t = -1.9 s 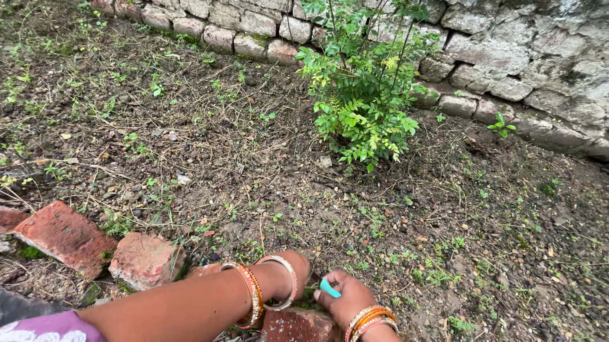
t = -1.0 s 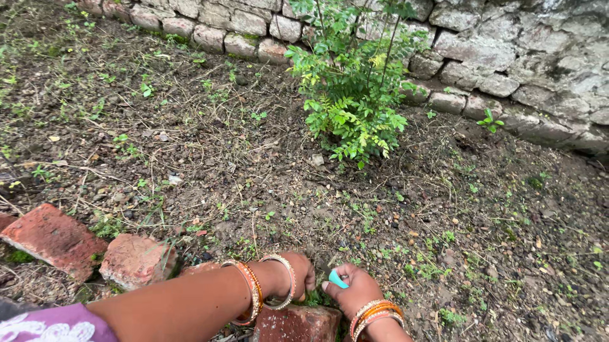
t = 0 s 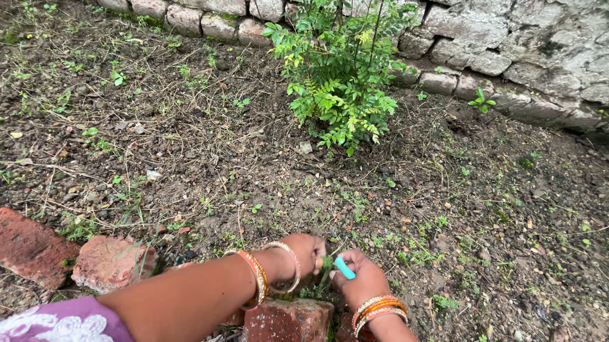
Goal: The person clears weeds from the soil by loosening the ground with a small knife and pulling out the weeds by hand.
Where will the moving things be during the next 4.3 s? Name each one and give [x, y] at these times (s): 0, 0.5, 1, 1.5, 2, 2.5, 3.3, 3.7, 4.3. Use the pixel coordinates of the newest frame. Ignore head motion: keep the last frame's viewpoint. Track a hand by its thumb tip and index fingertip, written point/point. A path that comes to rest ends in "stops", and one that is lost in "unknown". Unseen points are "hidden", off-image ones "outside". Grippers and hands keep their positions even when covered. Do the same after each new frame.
small knife with turquoise handle: [342, 265] [345, 270] [351, 270] [362, 258] [457, 252] [493, 294] [457, 299] [453, 299] [471, 285]
bunch of weeds: [326, 263] [328, 284] [330, 257] [339, 251] [409, 256] [442, 286] [431, 310] [431, 305] [445, 284]
left hand: [320, 263]/[319, 262] [321, 301]/[325, 279] [327, 266]/[325, 252] [341, 264]/[335, 248] [408, 276]/[401, 252] [435, 300]/[428, 286] [413, 315]/[410, 302] [422, 319]/[416, 301] [448, 298]/[444, 275]
right hand: [333, 277]/[339, 266] [338, 279]/[345, 267] [343, 277]/[350, 271] [357, 264]/[364, 260] [453, 258]/[452, 241] [491, 298]/[478, 291] [450, 329]/[444, 306] [455, 317]/[451, 313] [460, 289]/[462, 286]

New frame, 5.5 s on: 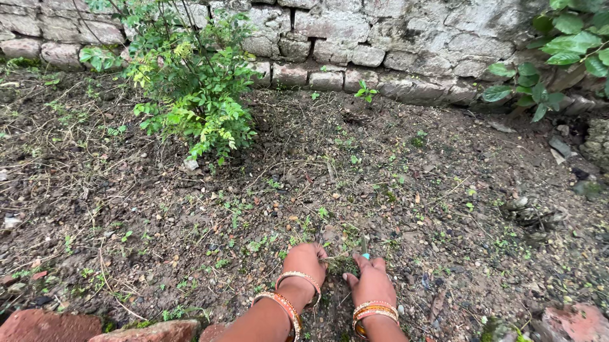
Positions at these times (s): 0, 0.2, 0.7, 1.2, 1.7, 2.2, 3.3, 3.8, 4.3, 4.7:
small knife with turquoise handle: [365, 254] [364, 254] [355, 248] [352, 248] [344, 250] [349, 234] [310, 224] [319, 228] stops
bunch of weeds: [336, 262] [336, 261] [325, 246] [328, 256] [327, 257] [322, 239] [291, 216] [294, 227] [294, 231] [291, 234]
left hand: [324, 265]/[323, 260] [326, 266]/[323, 259] [309, 250]/[310, 245] [310, 261]/[316, 256] [309, 261]/[317, 257] [306, 248]/[307, 241] [293, 225]/[284, 216] [285, 240]/[281, 231] [284, 243]/[280, 234] [283, 244]/[278, 236]
right hand: [347, 277]/[357, 258] [350, 274]/[354, 264] [350, 270]/[352, 264] [338, 272]/[346, 256] [344, 269]/[342, 261] [339, 245]/[342, 238] [298, 228]/[299, 219] [296, 256]/[312, 235] [313, 240]/[313, 239] [307, 251]/[304, 241]

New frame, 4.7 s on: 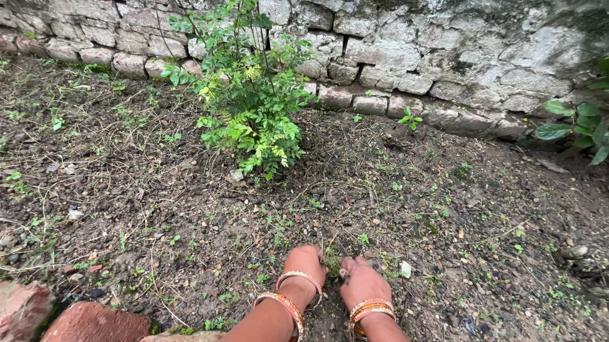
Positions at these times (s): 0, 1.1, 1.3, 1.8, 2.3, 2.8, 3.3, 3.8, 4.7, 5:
small knife with turquoise handle: [358, 257] [363, 256] [364, 251] [385, 236] [479, 283] [578, 318] outside hidden hidden hidden
bunch of weeds: [332, 261] [344, 233] [345, 229] [370, 215] [456, 256] [531, 284] outside outside outside outside
left hand: [324, 271]/[319, 261] [343, 255]/[338, 247] [346, 249]/[338, 242] [368, 232]/[362, 223] [453, 272]/[448, 260] [541, 305]/[531, 294] outside unknown
right hand: [350, 281]/[347, 270] [352, 257]/[354, 252] [354, 251]/[356, 243] [376, 235]/[376, 227] [464, 279]/[470, 273] [554, 315]/[553, 310] outside unknown

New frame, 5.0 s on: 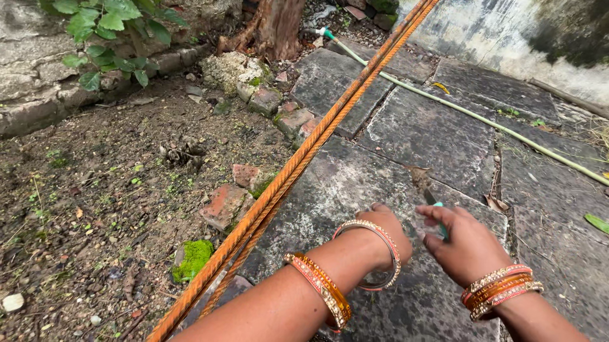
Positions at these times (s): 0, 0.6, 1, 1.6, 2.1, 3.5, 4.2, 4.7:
small knife with turquoise handle: [438, 209] [413, 139] [198, 155] outside outside outside outside outside
bunch of weeds: [402, 222] [362, 270] [362, 270] [362, 270] hidden hidden hidden hidden
left hand: [402, 252]/[368, 206] [406, 190]/[388, 161] [193, 222]/[197, 192] outside outside outside outside outside
right hand: [424, 236]/[421, 209] [404, 166]/[390, 133] [188, 182]/[177, 153] outside outside outside outside outside

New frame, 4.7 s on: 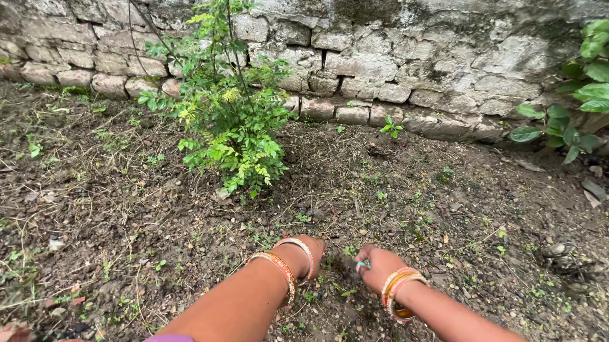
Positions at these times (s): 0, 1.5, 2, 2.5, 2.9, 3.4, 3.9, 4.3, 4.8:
small knife with turquoise handle: [361, 264] [365, 266] [360, 265] [380, 262] [380, 245] [377, 258] [374, 246] [361, 246] [392, 256]
left hand: [313, 271]/[315, 252] [308, 273]/[308, 265] [331, 279]/[325, 279] [325, 255]/[320, 253] [336, 254]/[331, 250] [328, 253]/[326, 246] [323, 248]/[321, 242] [321, 247]/[318, 243] [329, 252]/[325, 245]
right hand: [362, 270]/[362, 263] [365, 272]/[367, 266] [359, 268]/[361, 262] [379, 266]/[379, 260] [380, 250]/[384, 245] [376, 263]/[380, 257] [371, 250]/[372, 241] [367, 247]/[363, 239] [391, 258]/[392, 251]

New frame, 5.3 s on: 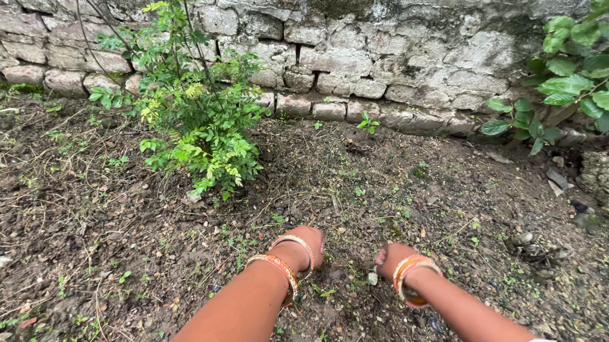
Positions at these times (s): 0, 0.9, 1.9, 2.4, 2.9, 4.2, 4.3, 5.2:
small knife with turquoise handle: [391, 258] [426, 264] [442, 261] [430, 264] [414, 268] [420, 246] [418, 242] [411, 246]
left hand: [316, 254]/[315, 248] [348, 253]/[344, 248] [386, 252]/[379, 250] [375, 253]/[371, 250] [378, 247]/[371, 244] [371, 247]/[366, 244] stops
right hand: [382, 270]/[385, 269] [422, 262]/[427, 254] [441, 262]/[446, 256] [424, 267]/[430, 264] [411, 273]/[417, 266] [420, 253]/[422, 246] [415, 245]/[418, 239] [421, 255]/[417, 243]

